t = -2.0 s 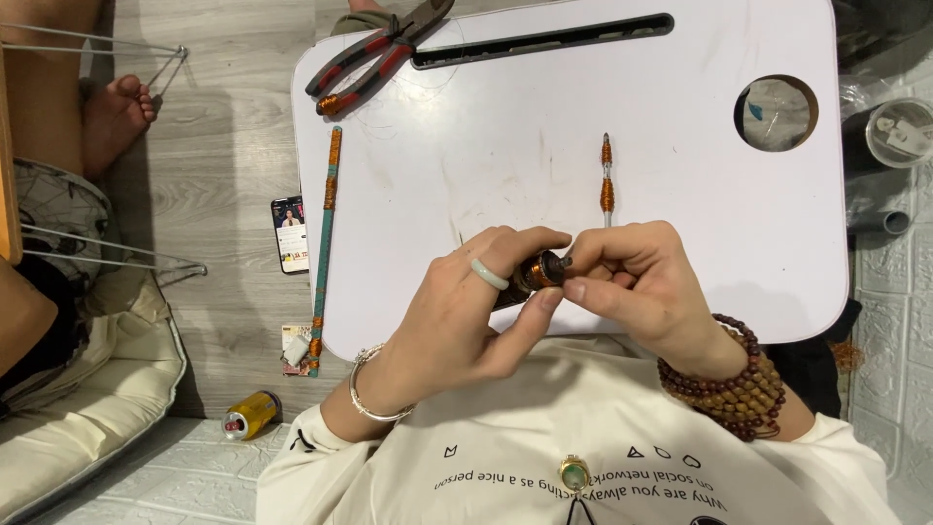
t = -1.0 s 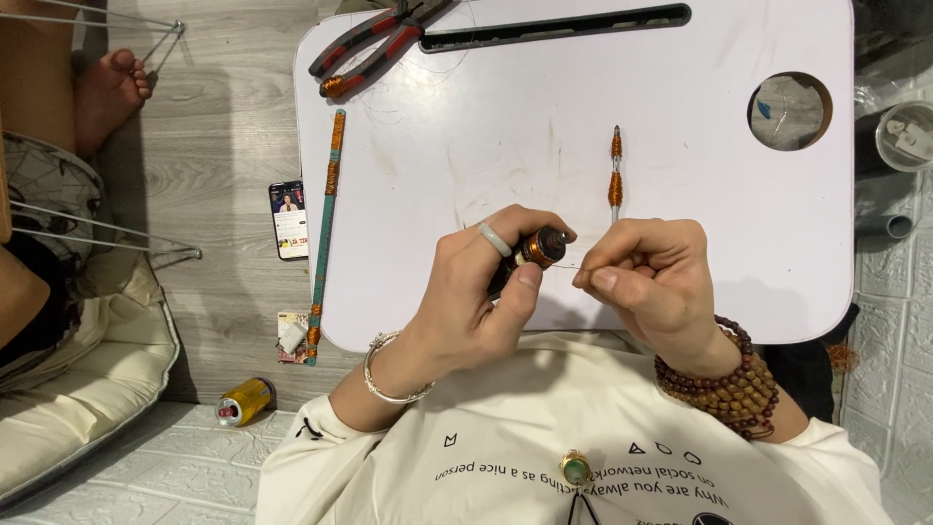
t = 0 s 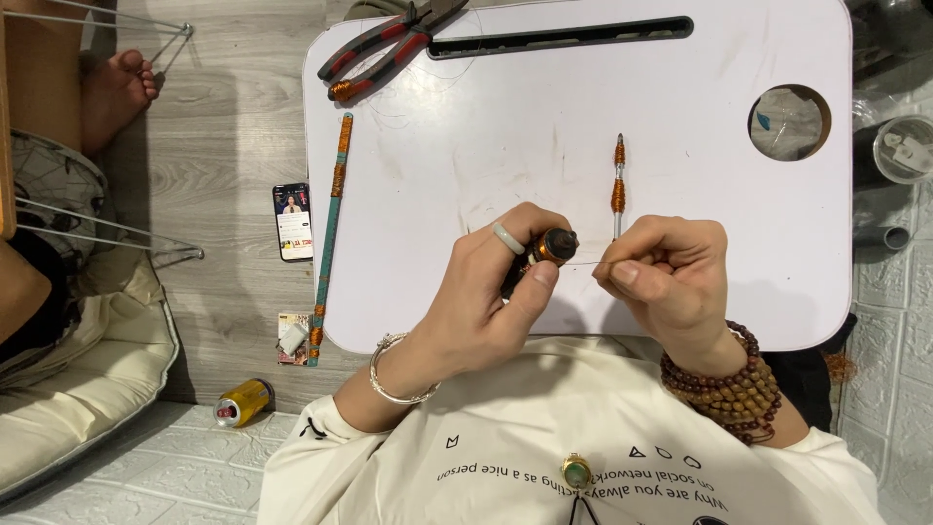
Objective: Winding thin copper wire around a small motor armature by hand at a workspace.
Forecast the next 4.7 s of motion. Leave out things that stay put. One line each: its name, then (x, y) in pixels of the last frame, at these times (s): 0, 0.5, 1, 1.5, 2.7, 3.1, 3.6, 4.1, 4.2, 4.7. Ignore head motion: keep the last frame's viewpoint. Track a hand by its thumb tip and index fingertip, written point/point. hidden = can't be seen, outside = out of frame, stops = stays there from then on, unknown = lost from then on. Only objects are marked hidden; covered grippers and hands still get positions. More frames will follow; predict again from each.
small dark motor armature with copper winding: (544, 252) (549, 249) (548, 250) (553, 246) (567, 249) (569, 246) (572, 239) (567, 247) (567, 248) (560, 254)
left hand: (548, 268)/(566, 243) (545, 263)/(574, 237) (542, 256)/(577, 240) (539, 251)/(575, 239) (556, 241)/(598, 216) (571, 261)/(601, 225) (558, 234)/(602, 207) (568, 249)/(599, 227) (566, 253)/(595, 232) (569, 265)/(597, 240)
right hand: (622, 272)/(608, 272) (627, 262)/(616, 263) (627, 260)/(615, 262) (628, 254)/(615, 256) (611, 255)/(598, 260) (606, 256)/(597, 264) (598, 252)/(590, 264) (591, 258)/(593, 278) stops

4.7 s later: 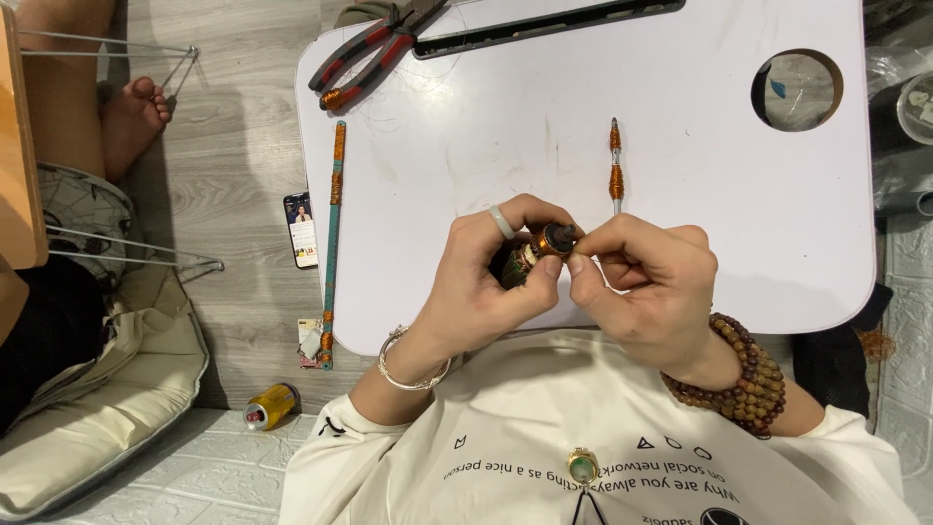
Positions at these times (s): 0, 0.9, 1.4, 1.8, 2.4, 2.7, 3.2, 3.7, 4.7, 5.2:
small dark motor armature with copper winding: (538, 248) (548, 236) (543, 236) (541, 237) (539, 226) (532, 215) (517, 218) (512, 237) (512, 360) (466, 386)
thin copper wire strand: (569, 255) (570, 245) (569, 244) (567, 244) (563, 237) (554, 224) (544, 225) (548, 230) (565, 307) (549, 317)
left hand: (548, 259)/(574, 232) (557, 246)/(577, 198) (546, 237)/(575, 187) (551, 243)/(575, 198) (548, 233)/(563, 176) (530, 220)/(552, 185) (528, 228)/(541, 180) (519, 242)/(553, 170) (522, 367)/(576, 332) (488, 407)/(555, 372)
right hand: (567, 255)/(576, 272) (572, 245)/(577, 263) (569, 240)/(575, 261) (568, 240)/(573, 261) (566, 232)/(570, 253) (556, 220)/(558, 238) (549, 222)/(549, 238) (557, 231)/(555, 247) (581, 322)/(589, 321) (561, 329)/(576, 342)

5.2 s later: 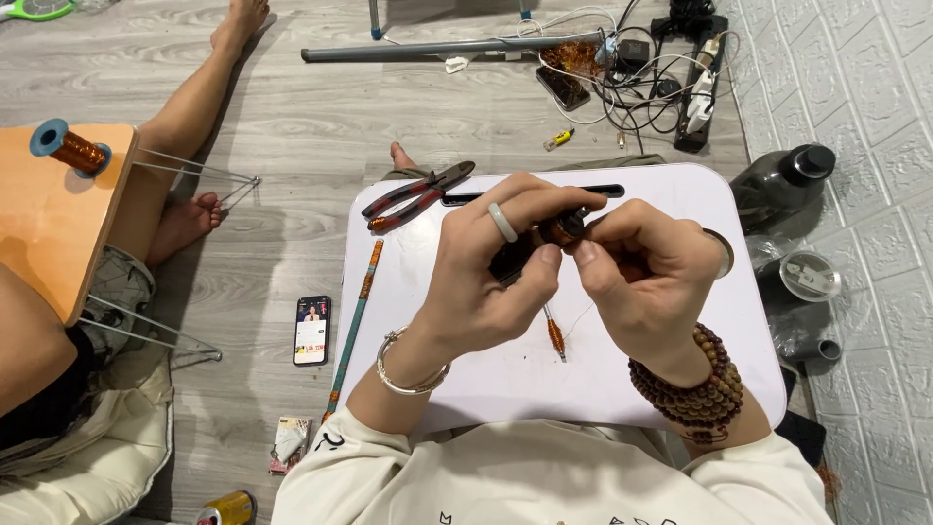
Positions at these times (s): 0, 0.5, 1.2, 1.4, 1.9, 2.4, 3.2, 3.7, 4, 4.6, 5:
left hand: (554, 257)/(593, 205) (564, 259)/(599, 205) (567, 242)/(593, 189) (555, 245)/(584, 200) (552, 262)/(579, 218) (582, 273)/(605, 211) (566, 251)/(606, 179) (562, 272)/(592, 224) (562, 274)/(589, 222) (581, 266)/(596, 204) (573, 252)/(605, 197)
right hand: (583, 250)/(590, 259) (583, 247)/(591, 252) (597, 235)/(601, 238) (592, 241)/(595, 246) (587, 252)/(593, 256) (598, 257)/(605, 262) (596, 248)/(599, 249) (587, 260)/(595, 267) (581, 260)/(583, 265) (596, 253)/(599, 255) (595, 247)/(602, 249)

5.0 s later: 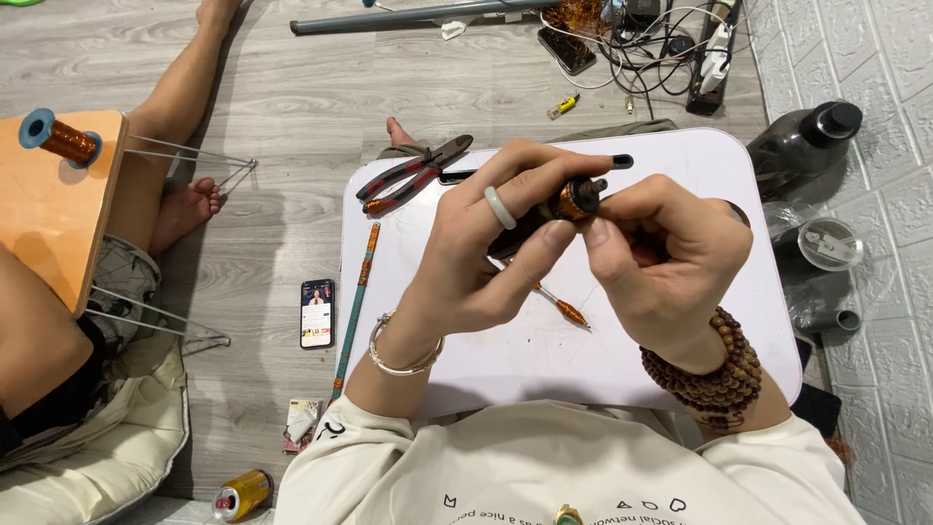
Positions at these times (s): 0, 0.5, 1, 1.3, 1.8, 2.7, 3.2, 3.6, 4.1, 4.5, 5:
small dark motor armature with copper winding: (560, 206) (543, 212) (537, 222) (537, 220) (548, 204) (540, 209) (540, 216) (539, 217) (539, 215) (543, 197) (543, 195)
thin copper wire strand: (590, 220) (580, 226) (575, 235) (578, 235) (580, 217) (569, 223) (573, 230) (574, 229) (573, 226) (575, 208) (570, 210)
left hand: (568, 232)/(602, 169) (552, 246)/(586, 190) (555, 256)/(580, 199) (551, 256)/(583, 198) (566, 238)/(586, 155) (547, 234)/(583, 187) (548, 251)/(582, 196) (550, 252)/(580, 193) (551, 248)/(583, 197) (566, 232)/(584, 147) (547, 212)/(587, 155)
right hand: (593, 224)/(600, 227) (581, 234)/(586, 233) (579, 242)/(584, 244) (582, 239)/(585, 239) (582, 223)/(589, 228) (572, 234)/(576, 233) (574, 239)/(577, 237) (574, 237)/(578, 237) (571, 236)/(579, 241) (577, 214)/(580, 217) (570, 216)/(576, 222)

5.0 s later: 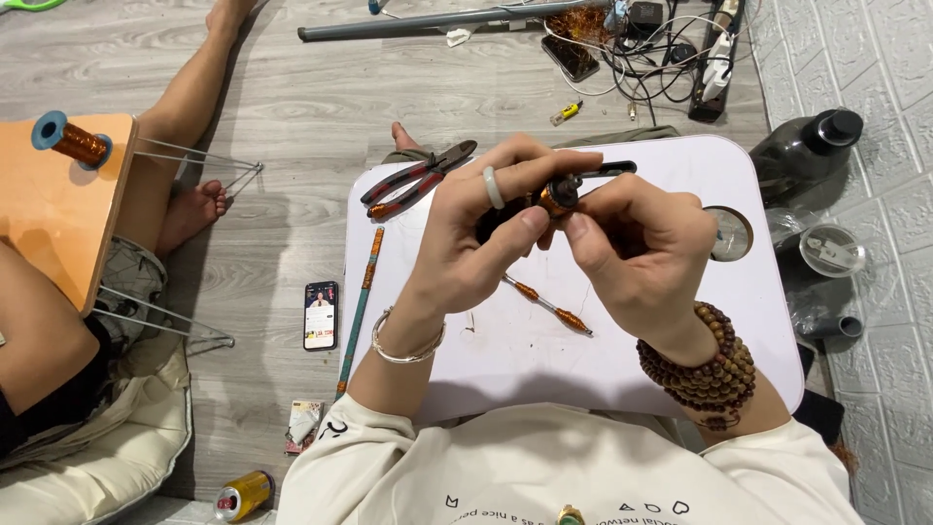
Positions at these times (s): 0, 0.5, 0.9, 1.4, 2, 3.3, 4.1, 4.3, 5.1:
small dark motor armature with copper winding: (545, 203) (536, 204) (535, 205) (554, 199) (536, 211) (542, 215) (544, 212) (546, 215) (539, 228)
thin copper wire strand: (571, 217) (564, 220) (564, 221) (576, 212) (564, 225) (572, 227) (574, 230) (576, 228) (571, 241)
left hand: (549, 218)/(588, 164) (544, 232)/(583, 183) (545, 233)/(586, 179) (557, 211)/(590, 151) (539, 240)/(580, 193) (551, 244)/(584, 201) (556, 235)/(587, 193) (555, 238)/(587, 195) (547, 262)/(580, 213)
right hand: (572, 223)/(578, 230) (566, 231)/(571, 233) (568, 230)/(570, 234) (580, 218)/(586, 230) (569, 233)/(571, 242) (576, 238)/(581, 252) (582, 236)/(584, 248) (583, 237)/(584, 249) (577, 249)/(580, 259)

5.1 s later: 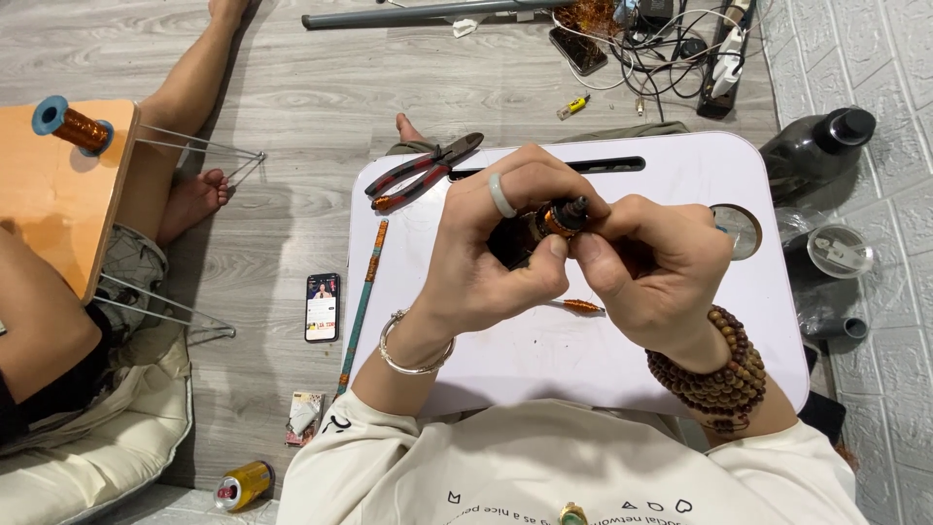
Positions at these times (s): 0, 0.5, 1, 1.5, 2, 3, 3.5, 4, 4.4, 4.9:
small dark motor armature with copper winding: (548, 223) (567, 221) (578, 212) (557, 227) (566, 224) (572, 205) (573, 204) (574, 209) (571, 200) (563, 198)
thin copper wire strand: (580, 236) (600, 231) (603, 224) (588, 236) (597, 236) (600, 217) (594, 219) (596, 223) (594, 213) (585, 213)
left hand: (556, 258)/(592, 208) (582, 259)/(613, 163) (584, 251)/(618, 167) (564, 258)/(604, 196) (572, 252)/(615, 173) (586, 239)/(608, 155) (576, 226)/(618, 168) (577, 217)/(617, 182) (576, 212)/(616, 175) (567, 213)/(607, 180)
right hand: (586, 245)/(589, 254) (609, 238)/(605, 239) (611, 233)/(610, 239) (599, 241)/(595, 241) (604, 243)/(599, 243) (605, 228)/(605, 239) (596, 227)/(598, 243) (594, 216)/(596, 248) (598, 212)/(592, 242) (590, 212)/(580, 239)

